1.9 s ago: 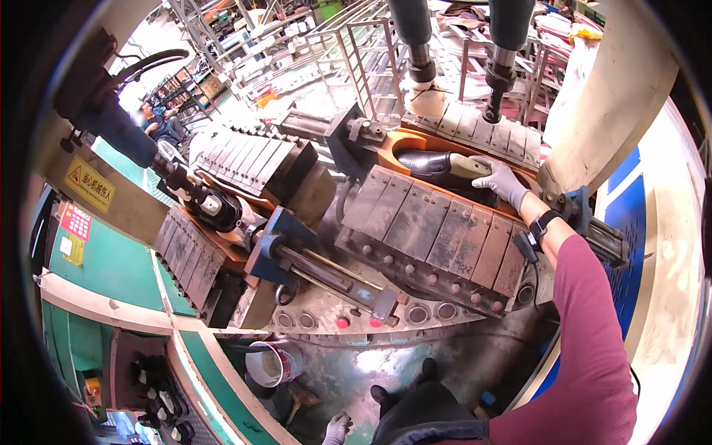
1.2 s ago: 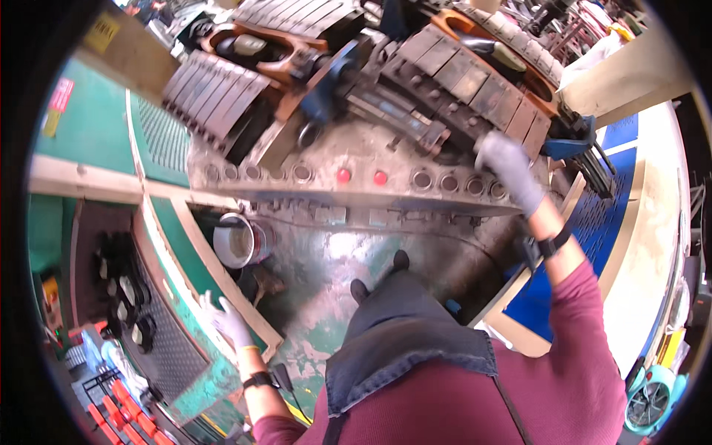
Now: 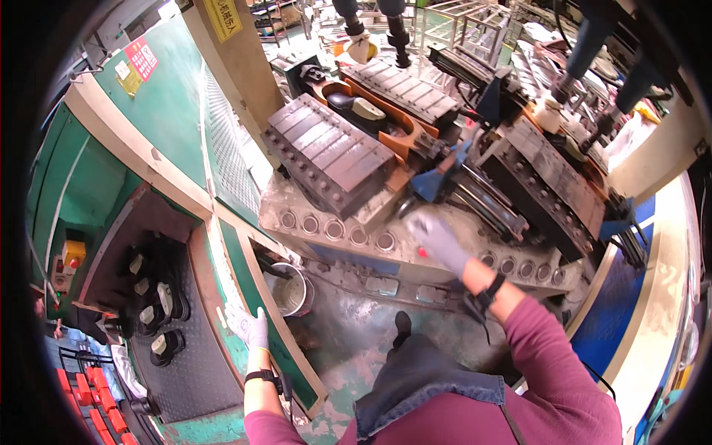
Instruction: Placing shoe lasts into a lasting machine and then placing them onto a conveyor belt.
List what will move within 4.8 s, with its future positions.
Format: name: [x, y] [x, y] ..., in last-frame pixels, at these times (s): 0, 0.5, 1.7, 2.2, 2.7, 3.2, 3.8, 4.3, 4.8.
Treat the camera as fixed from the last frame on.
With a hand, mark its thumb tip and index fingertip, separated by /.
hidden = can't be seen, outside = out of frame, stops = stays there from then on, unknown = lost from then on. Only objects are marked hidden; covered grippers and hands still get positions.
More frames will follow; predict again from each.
black shoe on a pale green last: [358, 110] [358, 103] [219, 358] [180, 354] hidden hidden hidden hidden [174, 358]
left hand: [259, 311]/[229, 302] [259, 309]/[230, 298] [192, 366]/[199, 347] [187, 356]/[172, 345] [461, 406]/[466, 400] [561, 412]/[562, 403] [555, 409]/[559, 398] outside [366, 324]/[367, 314]
right hand: [412, 228]/[413, 222] [363, 124]/[380, 106] [237, 377]/[217, 346] [416, 411]/[426, 402] outside outside outside outside outside

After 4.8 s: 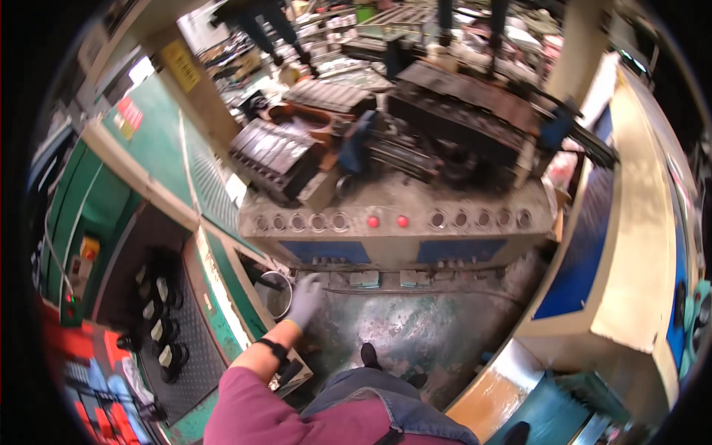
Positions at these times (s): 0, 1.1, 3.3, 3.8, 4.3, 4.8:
black shoe on a pale green last: hidden hidden [480, 107] [480, 107] [463, 109] [475, 97]
black shoe on a pale green last: [516, 435] [304, 110] [293, 102] stops
left hand: [321, 285]/[323, 277] [232, 295]/[217, 285] [230, 291]/[215, 281] [237, 284]/[222, 275] [339, 269]/[335, 253] [335, 273]/[329, 265]
right hand: outside [302, 114]/[303, 108] [461, 336]/[463, 338] [542, 215]/[533, 219] [476, 120]/[479, 106] [496, 108]/[495, 86]

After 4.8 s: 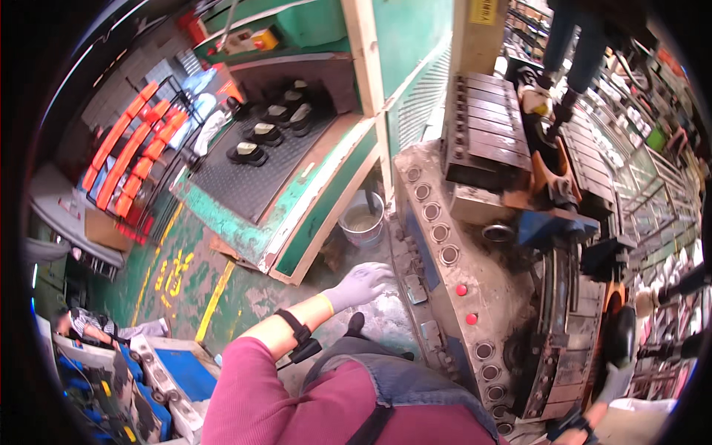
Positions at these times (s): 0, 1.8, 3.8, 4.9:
black shoe on a pale green last: hidden hidden outside [571, 415]
left hand: [384, 286]/[391, 275] [375, 336]/[386, 339] [297, 444]/outside [370, 279]/[374, 275]
right hand: [612, 367]/[634, 355] [250, 399]/[248, 402] outside [529, 433]/[560, 438]

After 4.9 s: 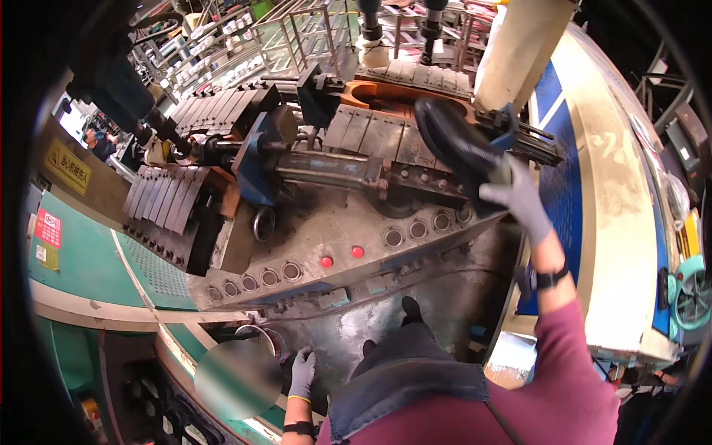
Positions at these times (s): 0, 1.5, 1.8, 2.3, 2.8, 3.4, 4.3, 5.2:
black shoe on a pale green last: hidden [201, 178] [201, 178] [201, 178] [201, 178] [201, 178] [200, 172] outside
black shoe on a pale green last: [465, 150] [391, 102] [393, 101] [393, 101] [393, 101] [393, 101] hidden hidden
left hand: [314, 356]/[311, 351] [353, 387]/[347, 388] [284, 403]/[272, 401] [257, 413]/[239, 416] [258, 410]/[238, 413] [229, 375]/[202, 378] [227, 371]/[199, 376] outside
right hand: [482, 194]/[494, 155] [407, 117]/[399, 94] [432, 113]/[432, 121] [499, 350]/[503, 349] [447, 344]/[457, 350] [231, 220]/[230, 208] [208, 181]/[212, 165] outside/[230, 437]

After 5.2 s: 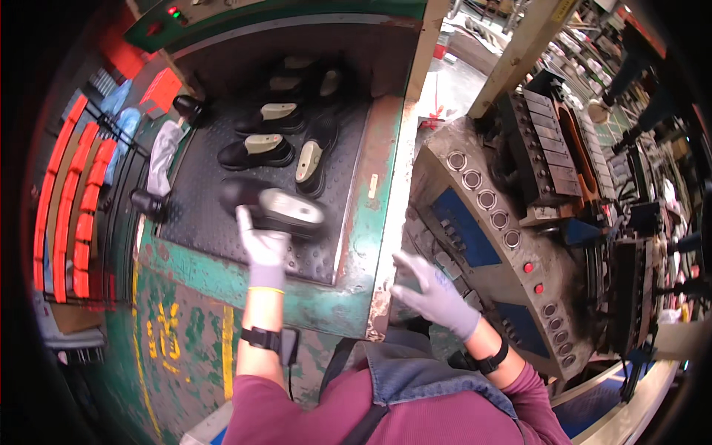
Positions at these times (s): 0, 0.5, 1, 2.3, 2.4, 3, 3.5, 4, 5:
black shoe on a pale green last: [276, 208] [237, 187] hidden hidden hidden hidden hidden [247, 176] [247, 176]
black shoe on a pale green last: hidden hidden hidden hidden hidden hidden outside outside [596, 160]
left hand: [245, 206]/[265, 194] [235, 181]/[231, 177] [498, 326]/[505, 318] outside/[511, 444] outside/[512, 443] outside outside [469, 327]/[470, 320] [395, 189]/[385, 164]
right hand: [398, 293]/[402, 253] [431, 375]/[436, 371] outside outside outside outside outside outside [604, 169]/[604, 164]

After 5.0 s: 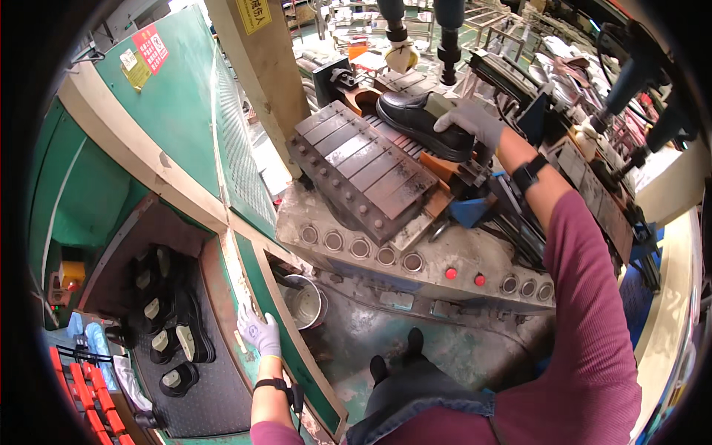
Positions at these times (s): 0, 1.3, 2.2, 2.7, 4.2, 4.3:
black shoe on a pale green last: hidden [582, 184] [582, 184] [582, 184] [602, 175] [611, 173]
black shoe on a pale green last: [425, 123] [395, 125] [402, 106] stops
left hand: [268, 316]/[245, 304] [266, 323]/[245, 306] [269, 311]/[247, 297] [272, 311]/[246, 295] [470, 338]/[457, 320] [486, 326]/[473, 306]
right hand: [439, 129]/[440, 117] [399, 138]/[401, 113] [507, 382]/[508, 383] [499, 391]/[499, 389] [606, 196]/[615, 180] [613, 195]/[623, 180]

